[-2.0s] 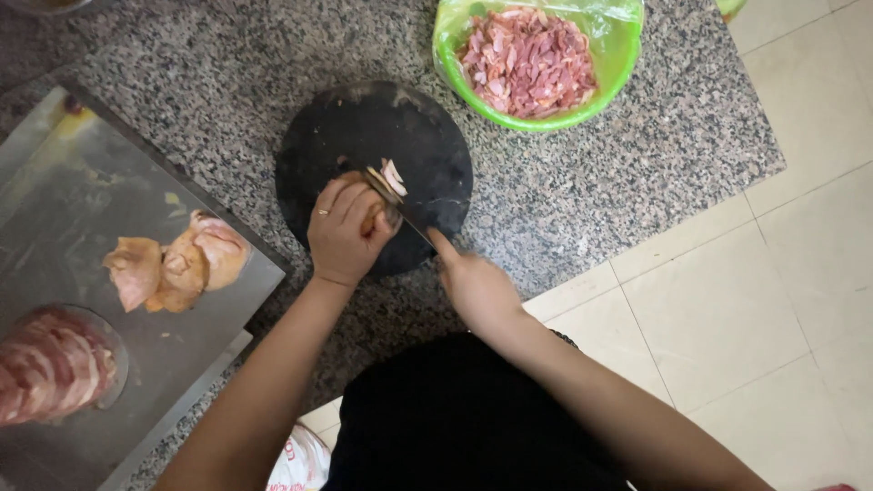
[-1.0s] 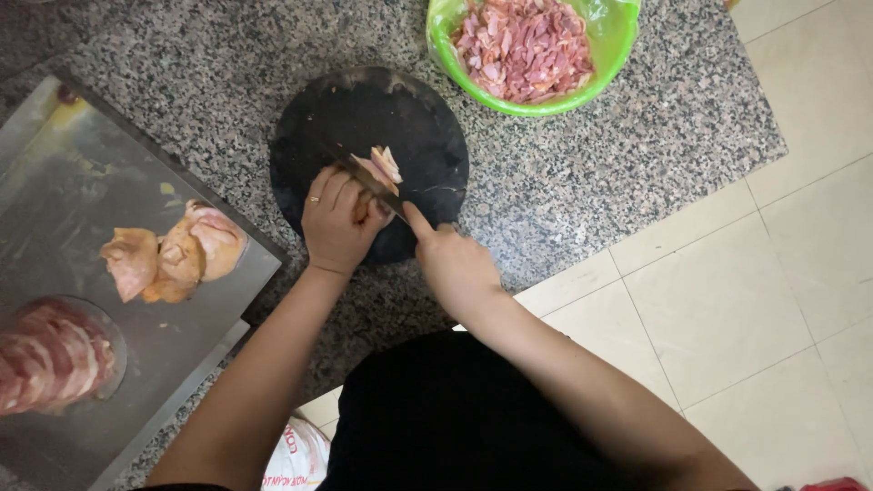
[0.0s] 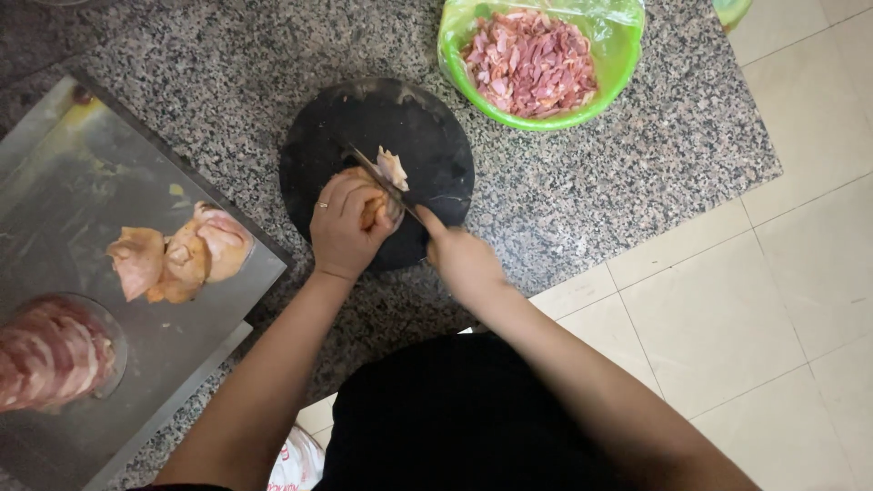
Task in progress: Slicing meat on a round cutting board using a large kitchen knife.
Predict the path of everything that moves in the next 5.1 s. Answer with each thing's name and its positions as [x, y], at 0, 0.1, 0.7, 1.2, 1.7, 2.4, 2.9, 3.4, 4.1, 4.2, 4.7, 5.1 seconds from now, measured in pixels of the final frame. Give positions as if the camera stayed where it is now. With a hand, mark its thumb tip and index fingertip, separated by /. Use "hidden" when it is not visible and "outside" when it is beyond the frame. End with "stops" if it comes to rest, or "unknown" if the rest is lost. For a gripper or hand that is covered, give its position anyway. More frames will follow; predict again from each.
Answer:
large kitchen knife: [391, 192] [407, 201] [391, 204] [387, 193] [387, 194] [407, 222] [404, 216] [392, 201] [406, 226] [409, 225] [404, 217] [409, 217]
right hand: [440, 244]/[425, 209] [445, 249]/[433, 221] [442, 259]/[425, 221] [432, 247]/[416, 210] [431, 244]/[413, 208] [467, 286]/[447, 249] [451, 276]/[440, 239] [435, 253]/[420, 218] [464, 288]/[446, 254] [466, 286]/[448, 252] [461, 275]/[443, 234] [467, 275]/[450, 233]

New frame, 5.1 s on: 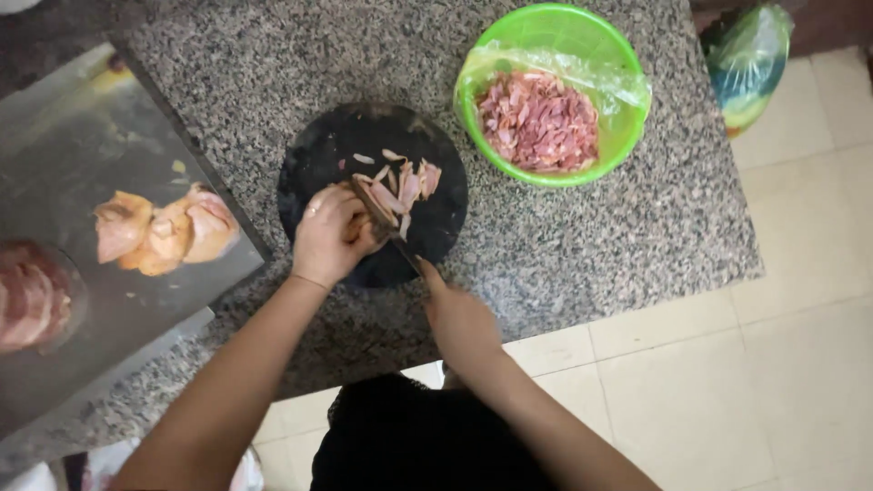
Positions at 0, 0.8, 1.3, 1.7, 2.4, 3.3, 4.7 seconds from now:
large kitchen knife: [391, 235] [403, 231] [389, 227] [401, 224] [384, 226] [391, 225] [377, 219]
right hand: [433, 302]/[427, 259] [440, 286]/[427, 254] [424, 299]/[420, 262] [433, 282]/[430, 257] [424, 287]/[413, 246] [433, 285]/[420, 248] [416, 276]/[405, 235]

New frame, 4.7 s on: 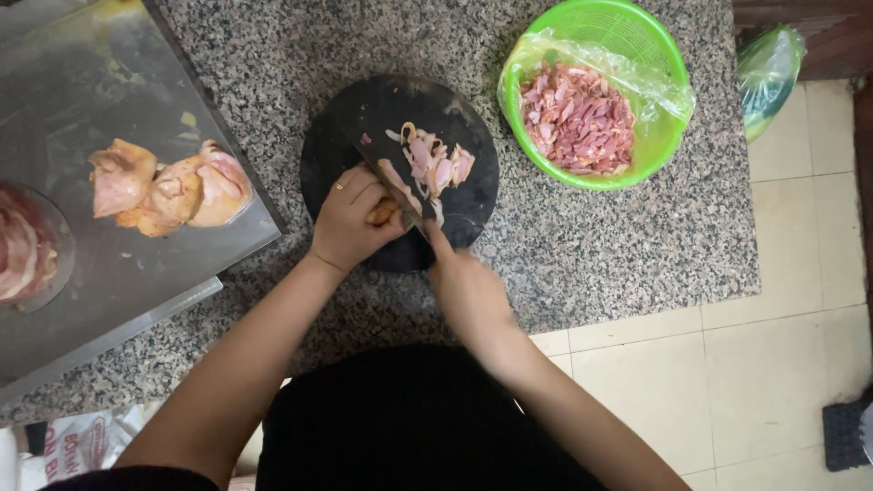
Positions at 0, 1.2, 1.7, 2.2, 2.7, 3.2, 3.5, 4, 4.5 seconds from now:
large kitchen knife: [405, 205] [426, 205] [415, 218] [414, 217] [405, 202] [426, 201] [423, 228] [418, 220] [411, 214]
right hand: [444, 270]/[434, 225] [463, 265]/[453, 229] [454, 283]/[441, 239] [457, 279]/[442, 237] [443, 262]/[433, 220] [462, 256]/[447, 223] [471, 298]/[453, 260] [462, 288]/[448, 247] [455, 277]/[442, 235]

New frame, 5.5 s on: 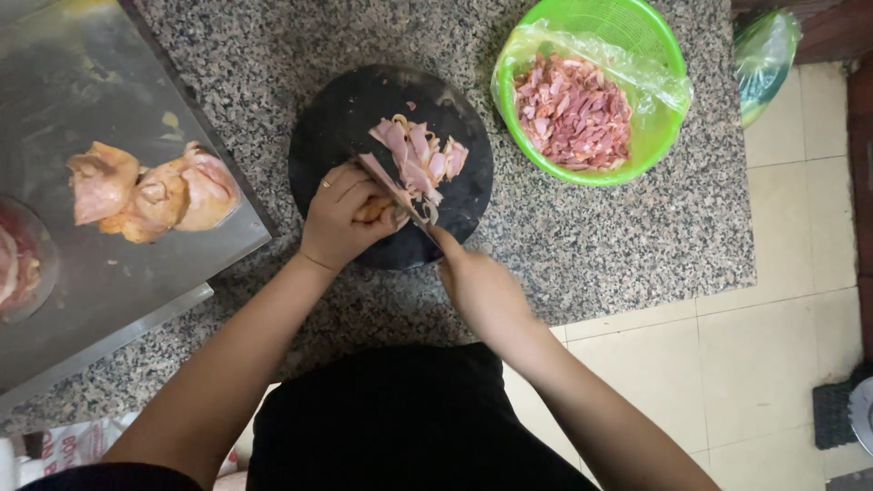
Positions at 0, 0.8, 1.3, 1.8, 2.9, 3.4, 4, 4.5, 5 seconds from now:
large kitchen knife: [408, 209] [404, 212] [396, 195] [414, 228] [387, 196] [394, 201] [404, 208] [410, 195] [418, 202]
right hand: [449, 271]/[439, 233] [451, 275]/[435, 234] [442, 257]/[428, 222] [467, 295]/[450, 260] [432, 253]/[414, 211] [446, 259]/[423, 215] [453, 272]/[440, 234] [454, 256]/[447, 228] [440, 261]/[438, 252]

